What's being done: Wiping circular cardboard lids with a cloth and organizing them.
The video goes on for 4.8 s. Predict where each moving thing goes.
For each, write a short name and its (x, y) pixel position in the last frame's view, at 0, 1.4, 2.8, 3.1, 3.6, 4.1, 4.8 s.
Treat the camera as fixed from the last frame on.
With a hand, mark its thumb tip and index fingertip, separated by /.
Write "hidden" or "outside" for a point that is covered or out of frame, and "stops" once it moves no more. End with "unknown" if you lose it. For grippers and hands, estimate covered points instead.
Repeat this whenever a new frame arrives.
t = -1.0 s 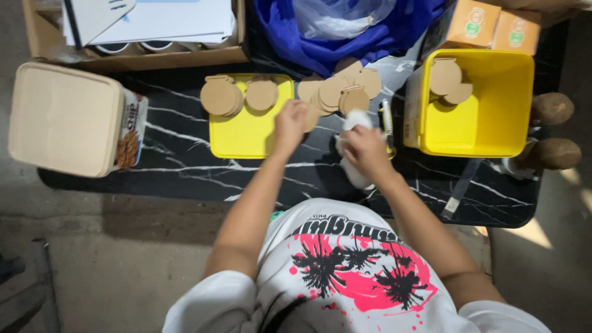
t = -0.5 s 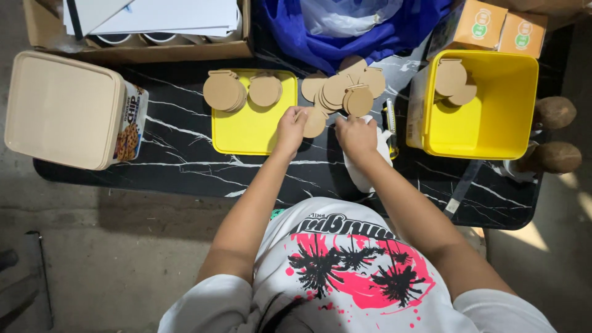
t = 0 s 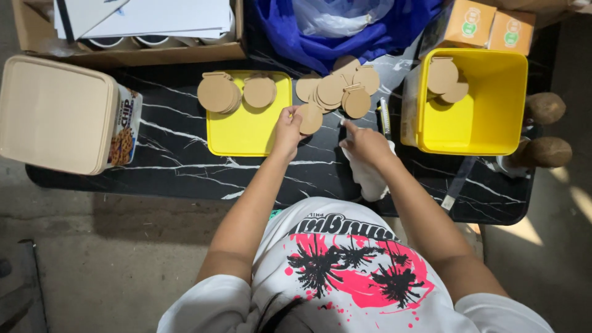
white cloth: (368, 172) (349, 114) (351, 127) (353, 137) (372, 147) (378, 142) (375, 130)
round cardboard lid: (309, 118) hidden (341, 116) (323, 107) (291, 96) (257, 84) (257, 84)
left hand: (301, 113)/(302, 109) (335, 118)/(337, 103) (348, 115)/(344, 102) (312, 102)/(314, 95) (270, 81)/(263, 67) (329, 99)/(321, 84) (349, 94)/(350, 73)
right hand: (342, 146)/(346, 122) (348, 110)/(365, 89) (355, 95)/(346, 95) (346, 114)/(344, 113) (358, 132)/(366, 118) (373, 124)/(376, 119) (388, 106)/(379, 103)

